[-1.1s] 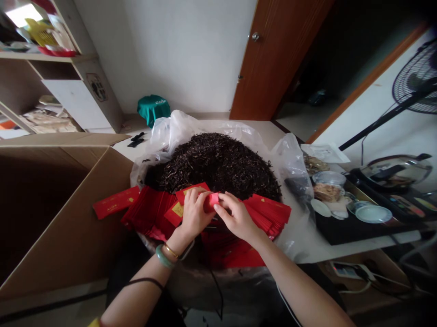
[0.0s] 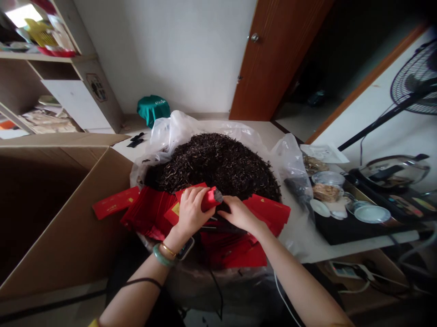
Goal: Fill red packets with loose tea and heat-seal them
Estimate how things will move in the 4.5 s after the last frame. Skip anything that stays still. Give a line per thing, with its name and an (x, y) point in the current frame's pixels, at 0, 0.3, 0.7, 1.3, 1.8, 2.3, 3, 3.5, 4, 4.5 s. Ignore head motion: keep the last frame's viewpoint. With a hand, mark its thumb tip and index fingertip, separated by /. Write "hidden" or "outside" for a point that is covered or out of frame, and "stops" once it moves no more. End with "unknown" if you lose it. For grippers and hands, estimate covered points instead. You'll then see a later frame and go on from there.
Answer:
right hand: (221, 210)/(216, 200) (222, 211)/(216, 204) (224, 211)/(216, 206) (223, 197)/(220, 194) (223, 197)/(220, 193) (223, 196)/(220, 194) (220, 199)/(214, 197) (221, 200)/(211, 198) (221, 202)/(210, 198) (224, 200)/(211, 199)

